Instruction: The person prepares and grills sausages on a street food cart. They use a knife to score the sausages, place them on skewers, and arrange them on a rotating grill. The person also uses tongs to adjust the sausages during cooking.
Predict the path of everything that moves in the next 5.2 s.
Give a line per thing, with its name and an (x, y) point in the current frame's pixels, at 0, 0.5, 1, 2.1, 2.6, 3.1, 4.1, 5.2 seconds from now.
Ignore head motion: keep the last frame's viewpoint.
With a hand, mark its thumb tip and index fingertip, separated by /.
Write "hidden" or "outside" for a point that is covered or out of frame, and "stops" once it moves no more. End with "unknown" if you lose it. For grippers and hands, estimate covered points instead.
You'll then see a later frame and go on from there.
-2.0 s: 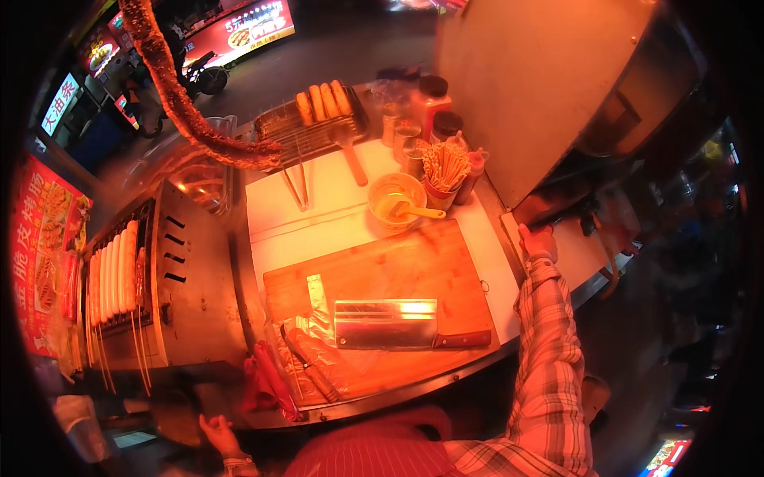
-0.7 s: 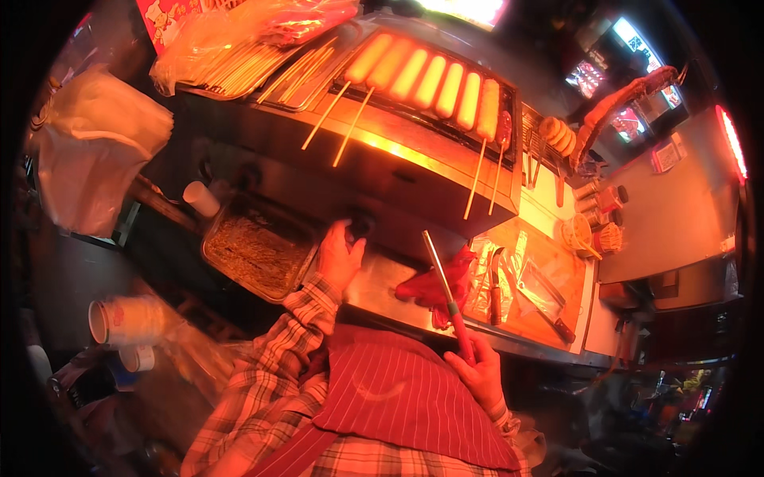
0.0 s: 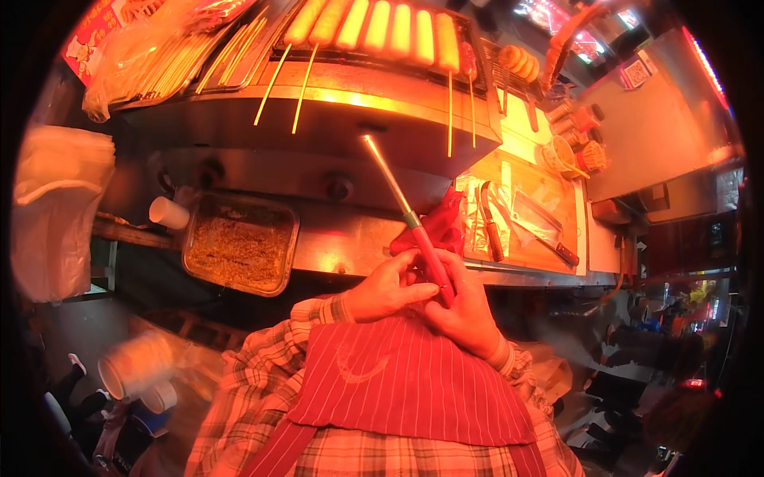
red long-neck gas lighter: (414, 224) (398, 226) (417, 244) (420, 204) (396, 171) (388, 160) (383, 158) (434, 244)
left hand: (435, 292)/(442, 258) (430, 293)/(437, 261) (430, 300)/(438, 272) (353, 207)/(334, 202) (348, 197)/(336, 203) (347, 194)/(343, 194) (345, 187)/(352, 192) (334, 188)/(343, 199)
right hand: (424, 298)/(428, 252) (416, 295)/(418, 254) (429, 305)/(431, 272) (434, 270)/(434, 241) (401, 229)/(400, 206) (387, 207)/(391, 186) (379, 203)/(382, 182) (436, 310)/(449, 266)

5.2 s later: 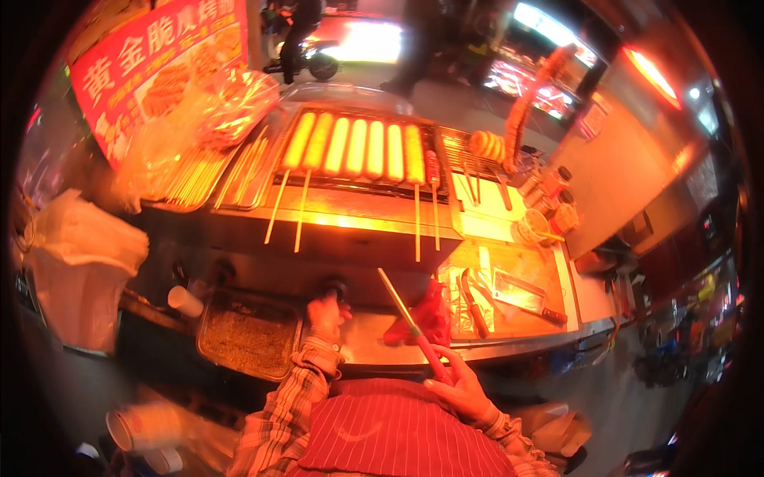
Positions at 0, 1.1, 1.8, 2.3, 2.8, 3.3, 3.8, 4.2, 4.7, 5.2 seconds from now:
red long-neck gas lighter: (417, 330) (579, 318) (582, 297) stops
bunch of bamboo skewers: hidden hidden hidden hidden hidden hidden (248, 161) (247, 163) (236, 149) (411, 245)
left hand: (331, 289)/(339, 298) (292, 279)/(297, 291) (350, 352)/(343, 351) (375, 327)/(383, 349) (380, 328)/(371, 298) (244, 190)/(240, 189) (241, 190)/(231, 194) (231, 186)/(224, 189) (221, 183)/(217, 187) (393, 303)/(393, 304)
right hand: (426, 385)/(435, 347) (549, 350)/(555, 341) (571, 307)/(580, 297) (560, 299)/(551, 315) (442, 340)/(443, 306) (410, 349)/(405, 332) (416, 343)/(411, 330) (426, 336)/(420, 325) (434, 336)/(428, 326) (403, 297)/(391, 282)

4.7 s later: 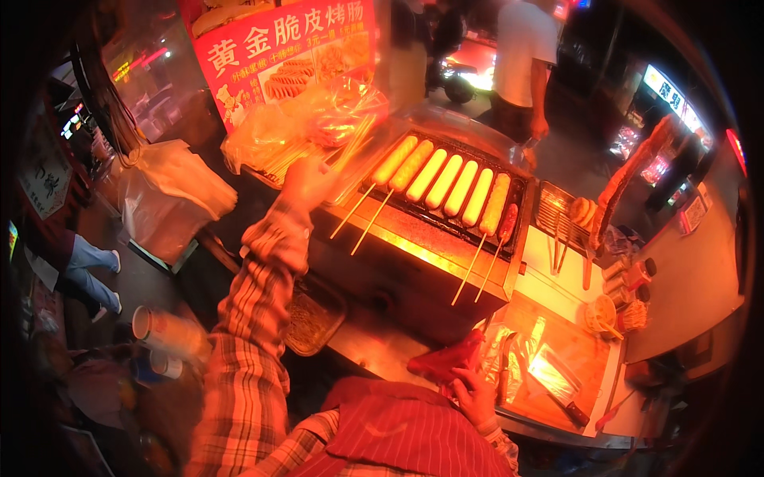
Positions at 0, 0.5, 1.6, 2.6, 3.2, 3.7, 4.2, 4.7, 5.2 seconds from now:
small curved knife: (504, 368) (504, 368) (511, 368) (331, 400) (340, 382) (336, 380) (335, 382) (325, 391) (317, 369)
bunch of bamboo skewers: (350, 148) (457, 285) (384, 362) (320, 400) (307, 401) (309, 399) (310, 399) (309, 394) (307, 390)
left hand: (328, 172)/(324, 173) (418, 328)/(419, 329) (379, 388)/(392, 389) (320, 416)/(329, 422) (304, 418)/(309, 426) (304, 417)/(309, 424) (307, 417)/(311, 422) (306, 415)/(311, 420) (301, 414)/(310, 418)
right hand: (454, 381)/(454, 369) (425, 326)/(424, 308) (506, 380)/(511, 372) (342, 405)/(352, 400) (342, 387)/(355, 384) (340, 386)/(354, 383) (337, 387)/(351, 386) (330, 397)/(342, 393) (313, 389)/(316, 388)

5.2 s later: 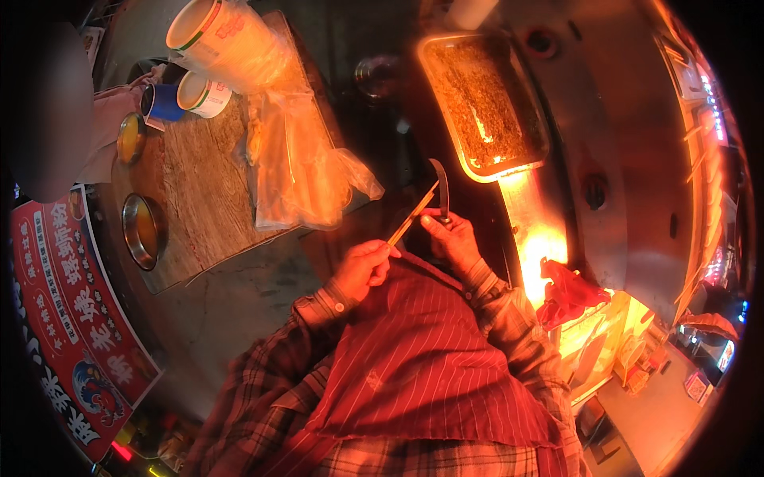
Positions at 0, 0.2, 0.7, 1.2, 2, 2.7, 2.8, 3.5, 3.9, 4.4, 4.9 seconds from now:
small curved knife: (444, 197) (444, 195) (444, 198) (434, 202) (434, 208) (404, 228) (430, 213) (443, 208) (454, 208) (439, 207) (461, 218)
bunch of bamboo skewers: (413, 216) (414, 219) (416, 219) (403, 235) (410, 232) (399, 227) (401, 230) (401, 228) (403, 224) (430, 222) (414, 212)
left hand: (386, 245)/(395, 256) (389, 250)/(400, 260) (390, 248)/(406, 253) (380, 250)/(394, 248) (388, 250)/(397, 264) (379, 248)/(380, 261) (380, 249)/(382, 261) (384, 251)/(385, 258) (390, 249)/(389, 254) (408, 240)/(410, 251) (403, 234)/(406, 240)
right hand: (423, 220)/(420, 216) (417, 221)/(418, 221) (413, 222)/(419, 230) (403, 230)/(413, 235) (408, 241)/(404, 238) (417, 234)/(424, 237) (430, 224)/(434, 230) (439, 219)/(446, 227) (451, 220)/(456, 227) (449, 214)/(441, 243) (464, 232)/(460, 245)

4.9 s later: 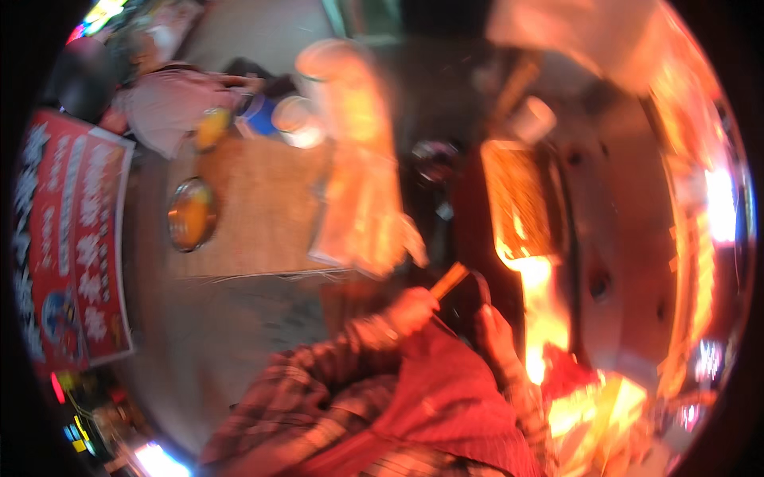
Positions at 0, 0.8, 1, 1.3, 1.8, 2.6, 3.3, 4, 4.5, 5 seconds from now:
small curved knife: (483, 296) (486, 302) (511, 322) (543, 369) (596, 396) stops
bunch of bamboo skewers: (446, 283) (445, 280) (466, 296) (499, 309) (551, 340) (586, 389) (547, 377) (551, 368) (645, 271) (654, 250)
single bamboo skewer: hidden hidden hidden hidden hidden hidden (566, 393) (589, 339) (662, 282) (668, 265)
metal slotted tongs: hidden hidden hidden (651, 373) (651, 373) (651, 373) (651, 373) (651, 354) (663, 377) (709, 358)
left hand: (432, 299)/(433, 305) (425, 300)/(427, 305) (441, 308)/(444, 312) (477, 315)/(476, 324) (529, 351)/(529, 354) (562, 399)/(560, 401) (538, 393)/(535, 394) (547, 388)/(547, 383) (634, 301)/(630, 302) (642, 269)/(637, 269)
right hand: (484, 307)/(478, 318) (482, 323)/(491, 312) (496, 352)/(516, 328) (526, 382)/(546, 372) (581, 397)/(590, 397) (582, 404)/(576, 401) (592, 394)/(586, 391) (637, 347)/(642, 357) (641, 387)/(644, 377) (681, 381)/(692, 367)

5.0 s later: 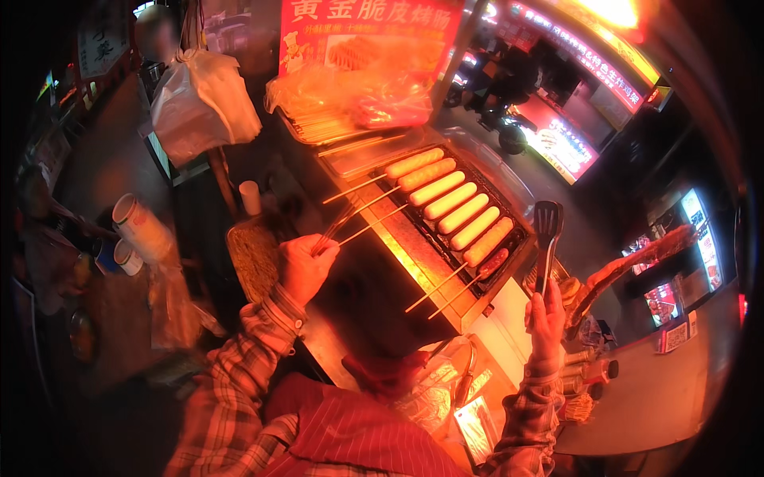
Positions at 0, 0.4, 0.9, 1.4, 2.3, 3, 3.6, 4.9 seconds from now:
bunch of bamboo skewers: (338, 224) (343, 225) (342, 223) (353, 223) (352, 223) (366, 212) (371, 211) (364, 245)
single bamboo skewer: (372, 224) (375, 223) (374, 223) (378, 222) (376, 222) (382, 218) (386, 216) (400, 245)
metal slotted tongs: (546, 248) (531, 234) (520, 225) (501, 182) (496, 189) (486, 188) (487, 187) (496, 179)
left hand: (334, 245)/(332, 248) (338, 244)/(334, 248) (337, 242)/(332, 248) (339, 243)/(334, 249) (339, 241)/(330, 250) (350, 233)/(344, 240) (360, 231)/(353, 236) (364, 273)/(368, 275)
right hand: (536, 296)/(544, 274) (526, 282)/(532, 262) (518, 272)/(528, 248) (520, 212)/(526, 193) (516, 207)/(516, 192) (514, 207)/(508, 192) (511, 205)/(508, 188) (482, 220)/(479, 224)

